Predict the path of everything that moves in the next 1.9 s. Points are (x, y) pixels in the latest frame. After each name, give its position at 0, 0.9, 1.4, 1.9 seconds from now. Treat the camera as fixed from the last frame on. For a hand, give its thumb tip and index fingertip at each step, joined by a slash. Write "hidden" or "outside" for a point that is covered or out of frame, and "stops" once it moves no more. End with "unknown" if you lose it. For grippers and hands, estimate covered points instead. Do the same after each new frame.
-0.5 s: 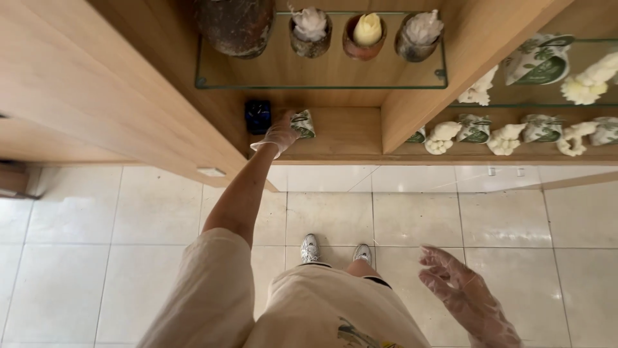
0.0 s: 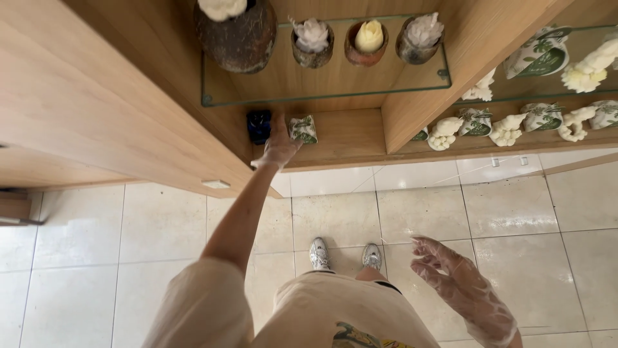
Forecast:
dark blue folded cloth: (259, 126) (270, 123) (269, 132) (279, 126)
left hand: (302, 142)/(280, 106) (268, 133)/(276, 114) (270, 142)/(276, 115) (282, 140)/(290, 105)

